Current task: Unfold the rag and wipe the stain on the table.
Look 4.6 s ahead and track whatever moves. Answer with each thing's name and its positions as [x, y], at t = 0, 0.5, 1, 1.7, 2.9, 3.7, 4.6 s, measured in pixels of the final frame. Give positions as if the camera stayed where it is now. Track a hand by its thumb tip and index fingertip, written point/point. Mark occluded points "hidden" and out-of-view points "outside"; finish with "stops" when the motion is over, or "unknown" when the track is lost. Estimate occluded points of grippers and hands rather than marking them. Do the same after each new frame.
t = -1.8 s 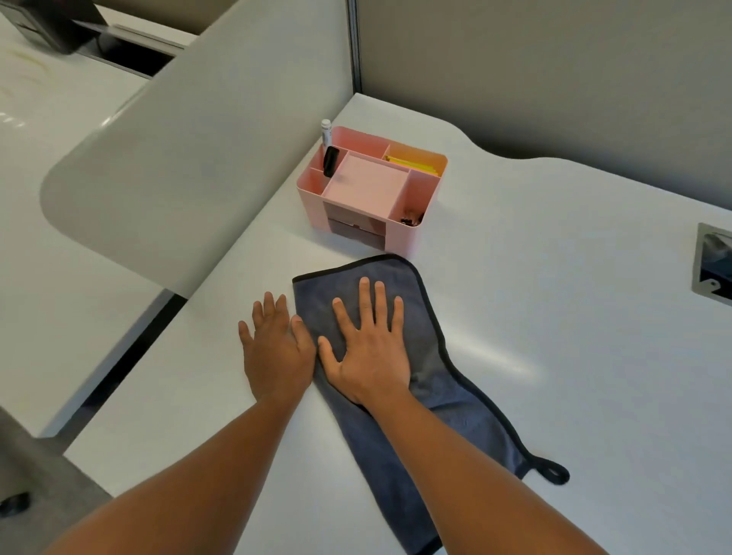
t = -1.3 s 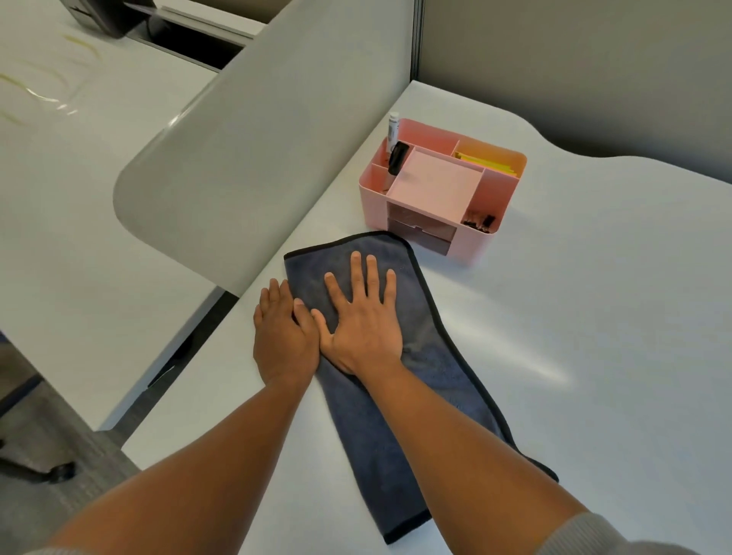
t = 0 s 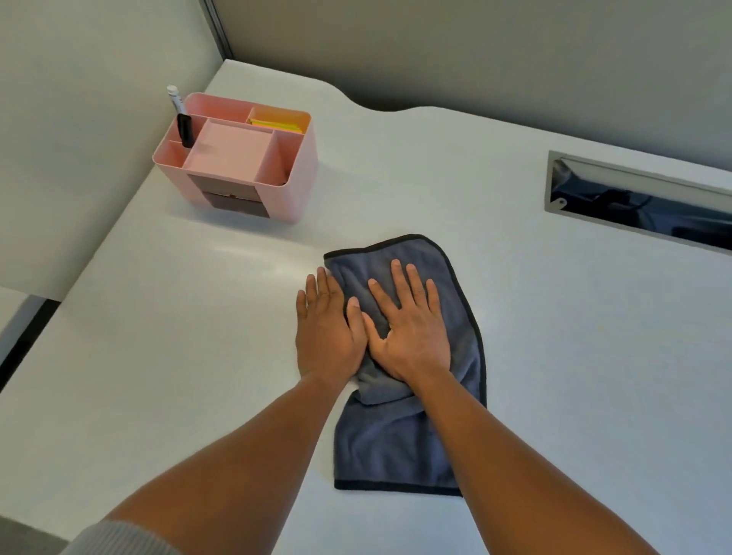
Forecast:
dark gray rag with black trim: [408, 368] [503, 390] [534, 349] [477, 398] [535, 431] [347, 403] [375, 447]
left hand: [347, 300]/[325, 271] [357, 309]/[338, 280] [356, 309]/[337, 279] [356, 307]/[336, 281] [358, 308]/[338, 281] [255, 300]/[248, 276] [294, 349]/[280, 318]
right hand: [367, 314]/[375, 276] [476, 315]/[492, 286] [500, 268]/[526, 245] [423, 340]/[440, 307] [497, 353]/[528, 326] [282, 335]/[303, 296] [317, 392]/[332, 343]

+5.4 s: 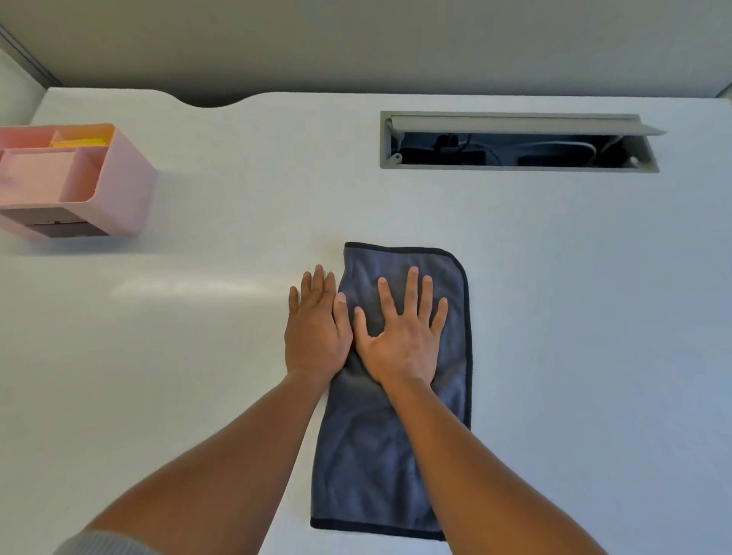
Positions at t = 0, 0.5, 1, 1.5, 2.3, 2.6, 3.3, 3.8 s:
dark gray rag with black trim: [396, 389] [427, 338] [433, 297] [434, 286] [277, 288] [234, 315] [310, 359] [401, 362]
left hand: [336, 296]/[326, 272] [351, 263]/[339, 241] [356, 244]/[349, 222] [358, 244]/[349, 220] [185, 257]/[173, 239] [140, 288]/[124, 270] [221, 326]/[211, 299] [311, 289]/[294, 262]
right hand: [360, 308]/[386, 277] [386, 257]/[408, 230] [391, 221]/[413, 197] [392, 211]/[415, 189] [203, 244]/[224, 210] [146, 287]/[167, 253] [236, 335]/[240, 295] [338, 296]/[353, 262]

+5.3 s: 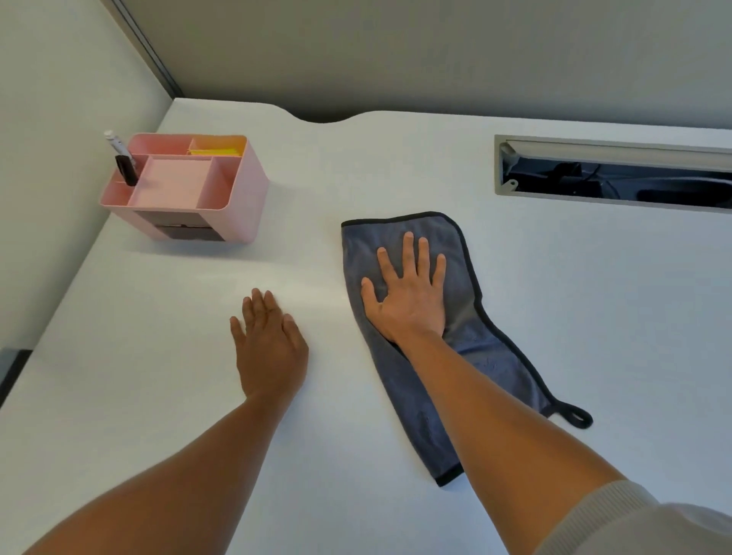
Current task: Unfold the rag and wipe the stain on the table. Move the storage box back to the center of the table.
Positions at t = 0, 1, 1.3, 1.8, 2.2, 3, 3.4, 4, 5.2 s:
dark gray rag with black trim: [435, 347] [351, 332] [347, 345] [351, 304] [386, 308] [440, 424] [479, 364] [480, 363] [478, 317]
left hand: [281, 319]/[262, 294] [276, 321]/[260, 294] [274, 321]/[260, 292] [275, 320]/[259, 294] [277, 320]/[259, 294] [275, 324]/[257, 298] [275, 325]/[257, 297] [263, 310]/[263, 296] [105, 197]/[122, 200]
right hand: [369, 279]/[385, 246] [293, 272]/[307, 242] [291, 292]/[295, 261] [297, 246]/[313, 217] [343, 255]/[359, 227] [400, 351]/[419, 318] [434, 281]/[459, 254] [426, 279]/[454, 257] [225, 200]/[244, 199]

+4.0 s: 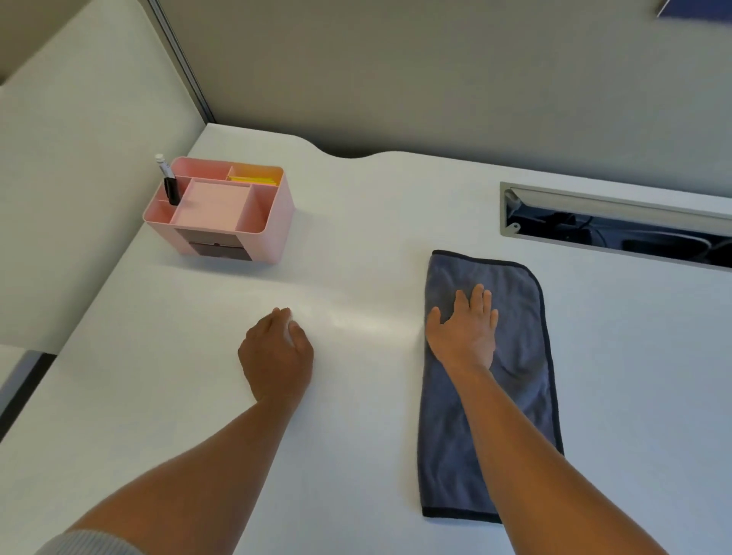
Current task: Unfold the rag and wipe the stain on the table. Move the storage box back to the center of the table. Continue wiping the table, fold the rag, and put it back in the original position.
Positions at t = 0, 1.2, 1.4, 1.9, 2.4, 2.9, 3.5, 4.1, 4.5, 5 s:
dark gray rag with black trim: [488, 389] [488, 347] stops
pink storage box: [220, 212] [220, 208] [219, 209] [296, 177] [409, 167] [458, 176] stops
left hand: [288, 328]/[287, 316] [149, 214]/[162, 218] [151, 217]/[154, 216] [229, 178]/[232, 180] [351, 163]/[354, 165] [402, 171]/[404, 177] [402, 174]/[404, 179] [394, 166]/[402, 189] [395, 261]/[385, 251] [389, 304]/[379, 278]
right hand: [439, 309]/[463, 290] [259, 225]/[274, 224] [260, 224]/[275, 222] [341, 194]/[342, 200] [458, 185]/[457, 188] [508, 190]/[506, 196] [509, 185]/[506, 193] [515, 185]/[507, 200] [486, 272]/[491, 272] [456, 294]/[474, 276]

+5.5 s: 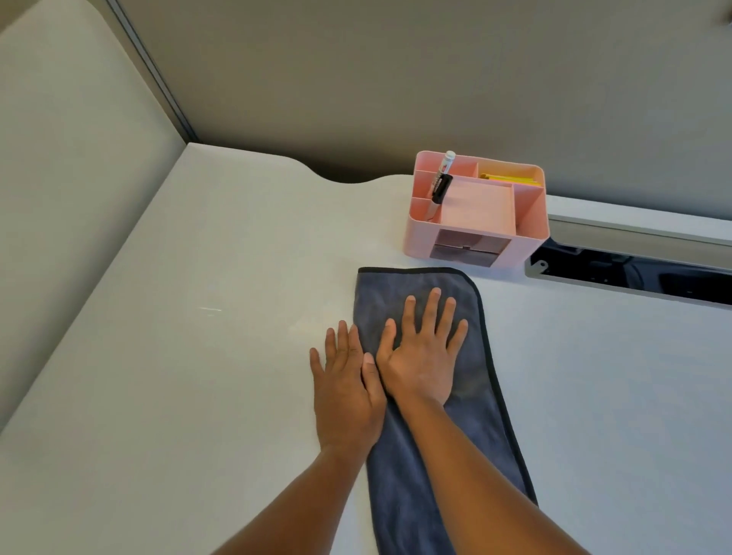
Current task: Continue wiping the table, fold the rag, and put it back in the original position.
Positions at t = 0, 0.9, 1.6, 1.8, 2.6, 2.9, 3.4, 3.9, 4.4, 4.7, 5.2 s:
dark gray rag with black trim: [440, 412] [297, 464] outside outside [610, 533] [610, 530] [700, 529] outside outside outside outside
left hand: [364, 356]/[348, 324] [198, 441]/[185, 405] [316, 499]/[294, 448] [376, 480]/[353, 431] [496, 372]/[475, 341] [500, 343]/[484, 358] [506, 293]/[508, 300] [611, 198]/[634, 241] outside outside [488, 466]/[478, 444]
right hand: [392, 322]/[414, 295] [222, 415]/[237, 371] [331, 481]/[347, 431] [390, 469]/[404, 421] [539, 374]/[557, 349] [580, 375]/[594, 366] [651, 313]/[656, 326] outside [600, 547]/[606, 547] outside [613, 469]/[616, 463]

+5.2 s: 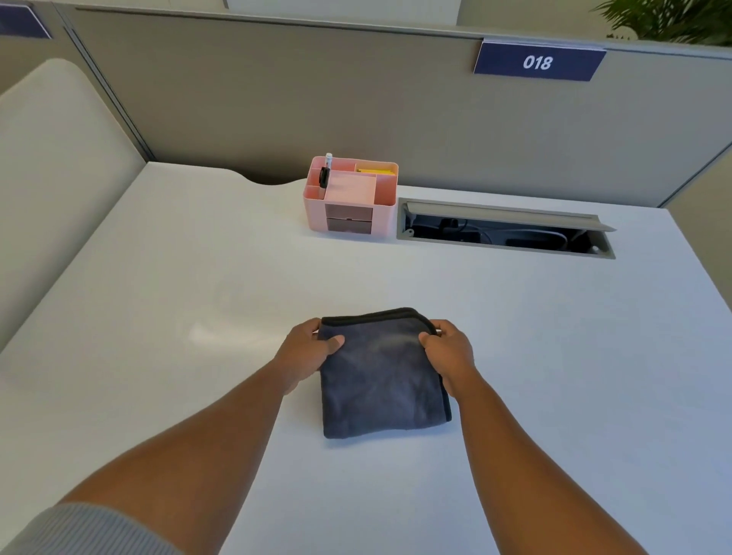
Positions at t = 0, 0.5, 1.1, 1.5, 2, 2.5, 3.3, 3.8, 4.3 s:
dark gray rag with black trim: [382, 374] [378, 372] [398, 312] [394, 304] [395, 304] [411, 322] [494, 272] [494, 281] [498, 279]
left hand: [343, 336]/[341, 328] [337, 333]/[319, 333] [372, 293]/[367, 281] [406, 272]/[398, 262] [376, 248]/[383, 256] [379, 290]/[390, 304] [468, 246]/[459, 240] [455, 256]/[446, 256] [469, 252]/[447, 234]
right hand: [425, 335]/[422, 326] [423, 339]/[429, 330] [430, 292]/[440, 282] [422, 282]/[424, 299] [410, 297]/[409, 285] [441, 315]/[442, 308] [531, 270]/[542, 251] [529, 268]/[544, 271] [544, 266]/[558, 260]

